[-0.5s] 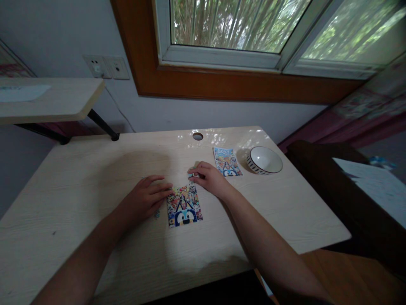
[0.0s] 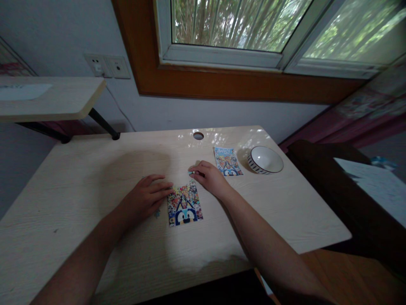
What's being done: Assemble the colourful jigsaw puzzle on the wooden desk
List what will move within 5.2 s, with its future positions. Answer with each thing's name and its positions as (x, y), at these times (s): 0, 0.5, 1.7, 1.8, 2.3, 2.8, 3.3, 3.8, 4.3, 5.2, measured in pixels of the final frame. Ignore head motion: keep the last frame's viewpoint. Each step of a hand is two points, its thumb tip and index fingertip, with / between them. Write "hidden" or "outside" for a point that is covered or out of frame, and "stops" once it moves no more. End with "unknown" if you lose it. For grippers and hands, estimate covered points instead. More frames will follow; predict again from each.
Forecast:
left hand: (162, 198)/(175, 192) (159, 189)/(169, 182) (144, 183)/(148, 170) (144, 182)/(148, 171) (145, 182)/(148, 174) (145, 182)/(149, 175) (145, 183)/(149, 177) stops
right hand: (191, 175)/(188, 171) (197, 166)/(193, 164) (202, 165)/(196, 161) (203, 166)/(195, 162) (202, 166)/(194, 163) (201, 168)/(193, 163) (200, 168)/(192, 165) (197, 172)/(189, 168) (192, 231)/(178, 207) (194, 212)/(184, 199)

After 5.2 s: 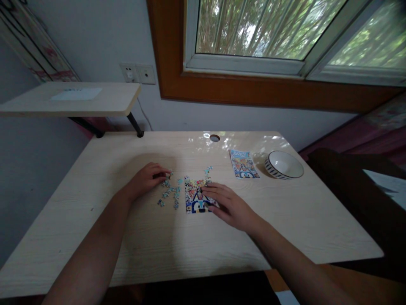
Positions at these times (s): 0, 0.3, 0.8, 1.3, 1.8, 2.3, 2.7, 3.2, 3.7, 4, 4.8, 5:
left hand: (167, 178)/(171, 174) (167, 178)/(171, 174) (175, 182)/(178, 178) (176, 183)/(176, 182) (176, 185)/(178, 183) (177, 183)/(181, 181) (177, 184)/(180, 181) (178, 184)/(176, 180) (176, 177)/(176, 177) (171, 174)/(173, 174) (166, 172)/(167, 172) (168, 178)/(169, 177)
right hand: (211, 208)/(202, 194) (223, 187)/(217, 183) (225, 185)/(219, 183) (223, 187)/(217, 186) (223, 188)/(216, 187) stops

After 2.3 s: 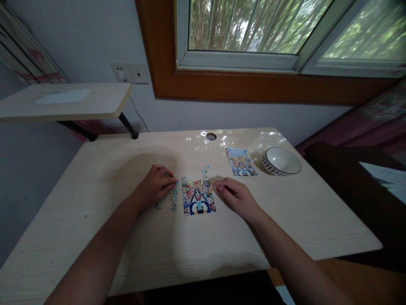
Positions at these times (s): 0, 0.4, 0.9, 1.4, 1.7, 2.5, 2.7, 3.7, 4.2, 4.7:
left hand: (174, 185)/(178, 182) (174, 186)/(177, 182) (175, 186)/(173, 181) (172, 178)/(173, 178) (168, 176)/(169, 175) (162, 174)/(164, 174) (164, 180)/(166, 178) (163, 180)/(162, 187) (165, 187)/(170, 188) (164, 186)/(170, 188)

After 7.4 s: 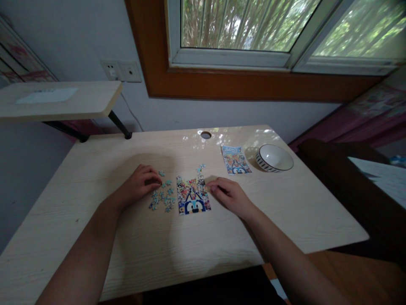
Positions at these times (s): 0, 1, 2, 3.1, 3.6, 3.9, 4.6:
small multicoloured puzzle piece: hidden (165, 181) (183, 177) (194, 177) (194, 175) (196, 178) (193, 179)
left hand: (161, 185)/(162, 184) (164, 182)/(164, 180) (183, 178)/(181, 178) (192, 177)/(193, 178) (191, 175)/(191, 176) (189, 185)/(193, 180) (185, 184)/(189, 179)
right hand: (213, 188)/(206, 188) (212, 189)/(205, 190) (211, 186)/(206, 187) (204, 188)/(198, 179) (204, 188)/(198, 179) (205, 188)/(198, 180) (206, 186)/(200, 176)

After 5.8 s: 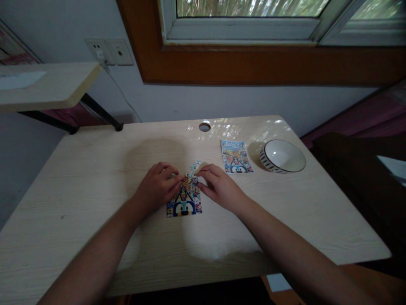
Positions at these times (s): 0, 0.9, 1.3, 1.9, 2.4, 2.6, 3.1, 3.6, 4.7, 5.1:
small multicoloured puzzle piece: (187, 176) (188, 174) (182, 170) (176, 165) stops
left hand: (179, 183)/(185, 178) (181, 185)/(188, 179) (175, 180)/(182, 173) (170, 173)/(177, 166) (166, 170)/(170, 167) (153, 160)/(159, 160) (129, 150)/(134, 148) (130, 151)/(136, 148) (134, 152)/(140, 150) (134, 153)/(140, 150)
right hand: (199, 185)/(194, 176) (199, 185)/(192, 177) (199, 183)/(193, 174) (201, 182)/(194, 172) (205, 177)/(199, 170) (205, 177)/(199, 171) (202, 183)/(195, 178) (182, 207)/(174, 202) (163, 210)/(161, 206) (164, 211)/(163, 207)

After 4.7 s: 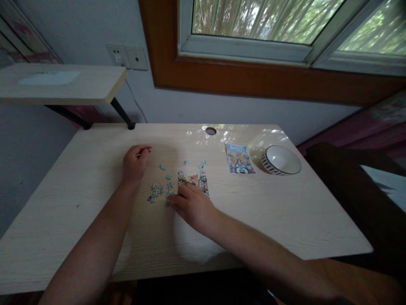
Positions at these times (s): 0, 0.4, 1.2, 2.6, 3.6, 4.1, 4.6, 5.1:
right hand: (172, 205)/(170, 201) (173, 205)/(171, 202) (170, 204)/(170, 202) (172, 202)/(169, 196) (165, 190)/(158, 186) (164, 189)/(163, 191) stops

